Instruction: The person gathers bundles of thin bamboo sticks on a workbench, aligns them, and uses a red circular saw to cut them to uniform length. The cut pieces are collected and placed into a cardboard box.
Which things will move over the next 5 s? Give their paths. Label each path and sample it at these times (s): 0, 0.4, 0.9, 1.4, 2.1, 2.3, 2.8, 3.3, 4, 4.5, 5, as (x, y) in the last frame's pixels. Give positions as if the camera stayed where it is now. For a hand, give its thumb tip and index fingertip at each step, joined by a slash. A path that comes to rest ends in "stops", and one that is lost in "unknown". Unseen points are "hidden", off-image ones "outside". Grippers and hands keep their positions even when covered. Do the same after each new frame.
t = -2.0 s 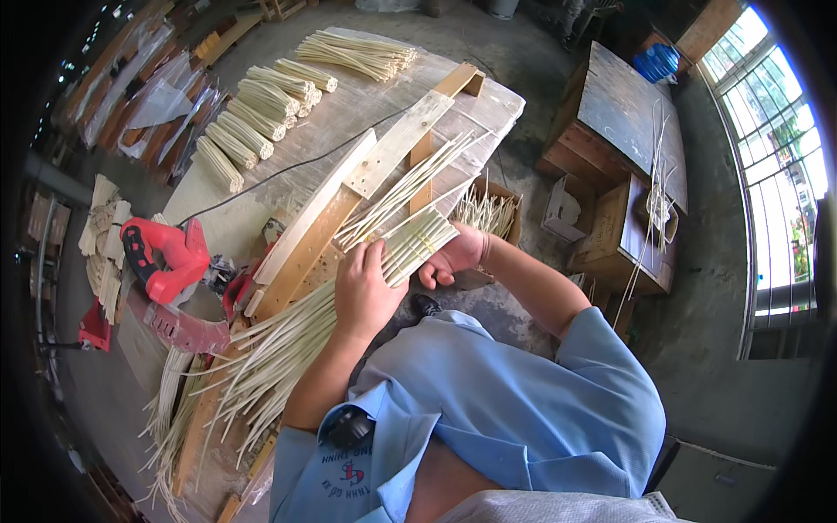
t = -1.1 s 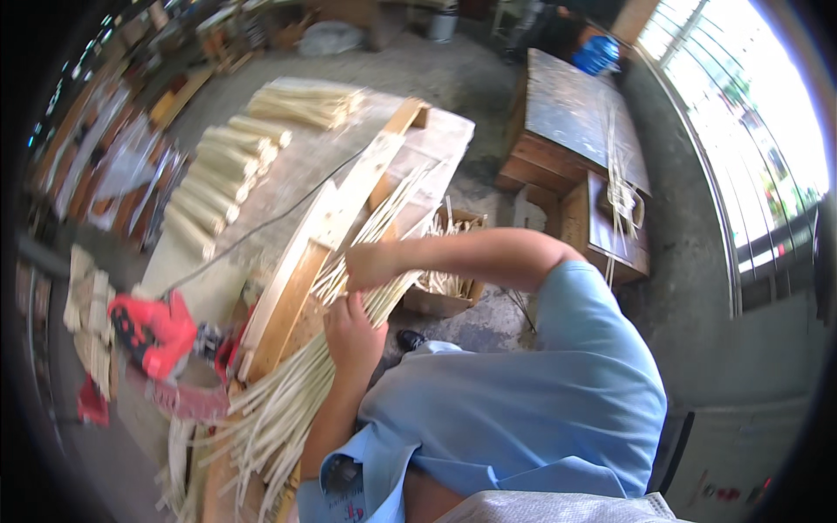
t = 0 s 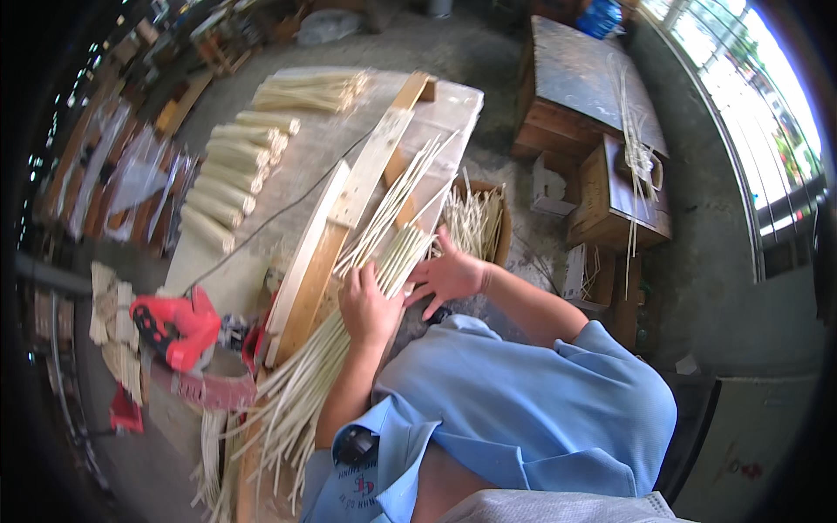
long bundle of bamboo sticks: (340, 327) (344, 336) (343, 342) (346, 316) (373, 295) (373, 296) (368, 304) (364, 309) (360, 306) (360, 301) (361, 296)
left hand: (395, 287)/(372, 264) (398, 292)/(374, 270) (394, 294)/(369, 272) (408, 272)/(385, 251) (381, 340)/(342, 291) (379, 336)/(343, 294) (374, 332)/(344, 300) (371, 333)/(340, 302) (369, 329)/(340, 301) (370, 325)/(340, 297) (371, 328)/(336, 296)
right hand: (438, 225)/(393, 274) (407, 192)/(376, 255) (393, 226)/(365, 257) (428, 246)/(384, 233) (421, 205)/(402, 210) (415, 209)/(399, 214) (403, 226)/(384, 234) (398, 231)/(376, 240) (397, 219)/(380, 228) (385, 233)/(380, 234) (388, 218)/(384, 220)

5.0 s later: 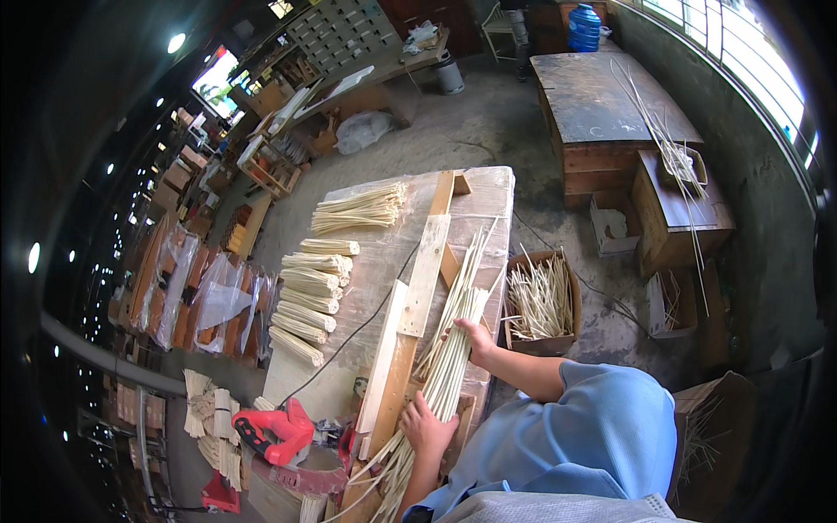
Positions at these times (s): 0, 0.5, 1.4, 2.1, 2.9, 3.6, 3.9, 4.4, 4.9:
long bundle of bamboo sticks: (441, 392) (438, 397) (439, 367) (438, 398) (438, 403) (426, 398) (418, 385) (425, 383) (435, 368)
left hand: (454, 417)/(418, 395) (452, 433)/(412, 402) (455, 432)/(414, 405) (451, 428)/(407, 404) (454, 433)/(418, 426) (445, 432)/(407, 427) (444, 415)/(408, 413) (448, 419)/(437, 415) (470, 391)/(451, 397)
right hand: (453, 320)/(451, 321) (450, 319)/(450, 319) (414, 507)/(395, 495) (465, 357)/(461, 371) (434, 350)/(435, 350) (421, 356)/(417, 355) (406, 374)/(399, 370) (410, 359)/(404, 358) (426, 357)/(405, 367)

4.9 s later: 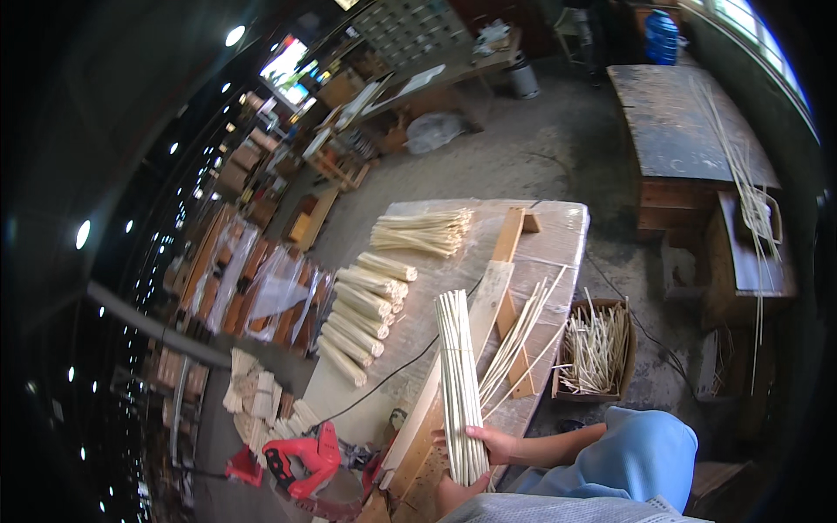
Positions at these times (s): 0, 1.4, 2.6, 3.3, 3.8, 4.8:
long bundle of bamboo sticks: (466, 438) (434, 509) (447, 504) (455, 501) (450, 502) (474, 507)
left hand: (491, 472)/(475, 467) outside outside outside outside outside/(491, 516)
right hand: (459, 426)/(438, 427) (433, 520)/(410, 520) (451, 522)/(418, 509) (422, 442)/(435, 422) (431, 466)/(435, 450) (451, 480)/(438, 474)

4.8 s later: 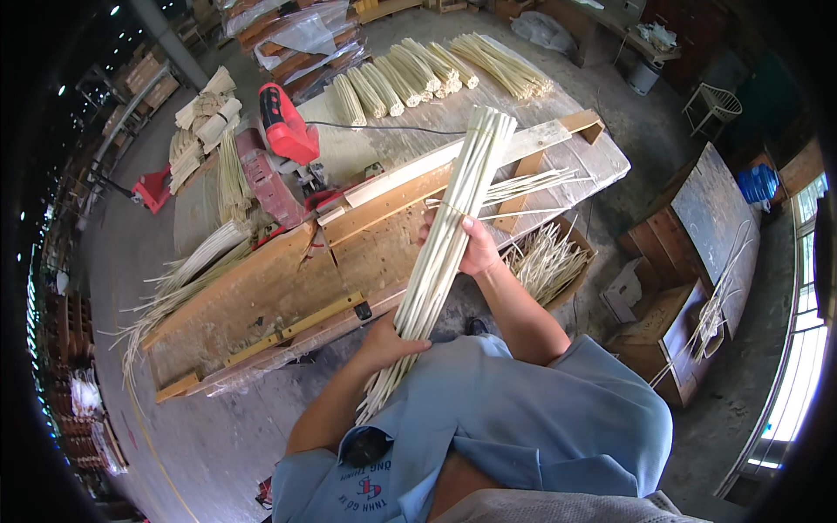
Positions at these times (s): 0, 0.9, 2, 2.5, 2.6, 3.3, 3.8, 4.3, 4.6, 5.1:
left hand: (427, 345)/(418, 307) (421, 329)/(406, 291) (414, 303)/(403, 298) (409, 298)/(400, 295) (406, 297)/(399, 293) (421, 300)/(412, 289) (432, 339)/(410, 293) (434, 327)/(410, 285) (426, 329)/(411, 295) (419, 341)/(408, 309)
right hand: (459, 215)/(437, 208) (437, 212)/(438, 205) (467, 195)/(451, 203) (463, 193)/(448, 200) (457, 193)/(444, 199) (451, 199)/(444, 203) (454, 204)/(444, 202) (456, 204)/(441, 193) (431, 213)/(428, 204) (423, 248)/(404, 230)

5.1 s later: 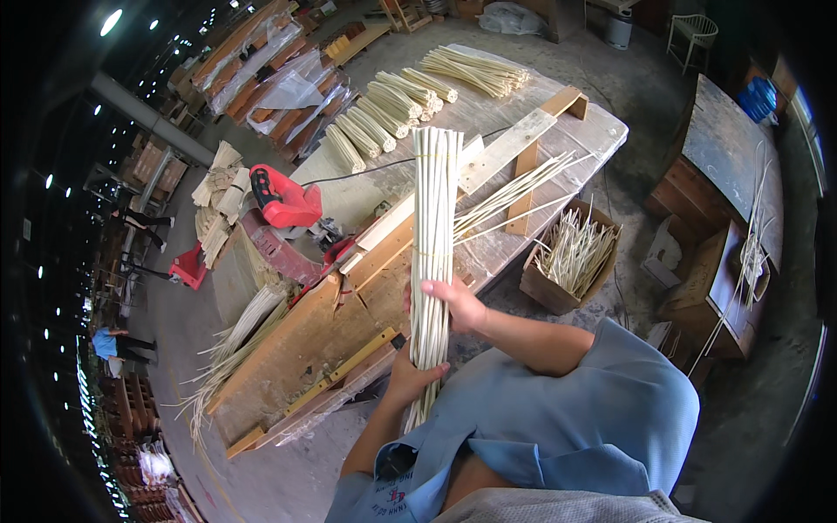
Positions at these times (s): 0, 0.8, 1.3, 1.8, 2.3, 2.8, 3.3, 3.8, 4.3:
long bundle of bamboo sticks: (430, 294) (442, 286) (435, 293) (425, 296) (426, 297) (407, 318) (293, 349) (267, 334) (191, 215)
left hand: (447, 367)/(434, 338) (455, 360)/(442, 333) (455, 362)/(440, 332) (445, 359)/(435, 333) (446, 360)/(436, 339) (423, 382)/(416, 355) (314, 405)/(298, 382) (238, 377)/(224, 325) (142, 199)/(164, 145)
right hand: (420, 284)/(405, 269) (438, 221)/(419, 212) (433, 268)/(405, 249) (415, 311)/(396, 290) (415, 325)/(394, 303) (394, 345)/(375, 321) (363, 453)/(336, 437) (330, 329)/(304, 295) (286, 293)/(267, 227)

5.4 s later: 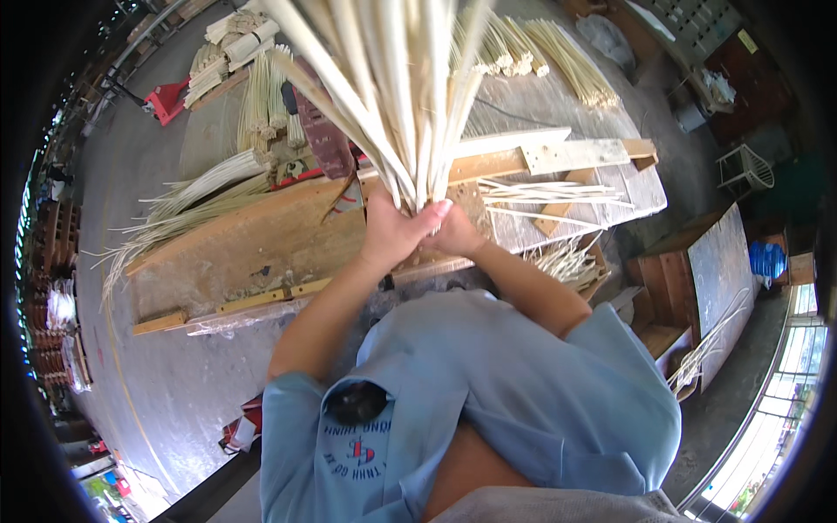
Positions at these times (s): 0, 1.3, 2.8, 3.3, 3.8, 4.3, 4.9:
long bundle of bamboo sticks: (408, 131) (193, 223) (316, 223) (366, 195) (390, 179) stops
left hand: (451, 204)/(427, 158) (131, 215)/(152, 186) (210, 244)/(231, 211) (280, 207)/(302, 197) (294, 198)/(317, 191) (302, 197)/(322, 189) (310, 194)/(337, 195)
right hand: (406, 235)/(408, 193) (437, 213)/(434, 207) (416, 231)/(407, 194) (459, 200)/(444, 166) (465, 176)/(451, 150) (438, 190)/(424, 148) (439, 169)/(427, 142)

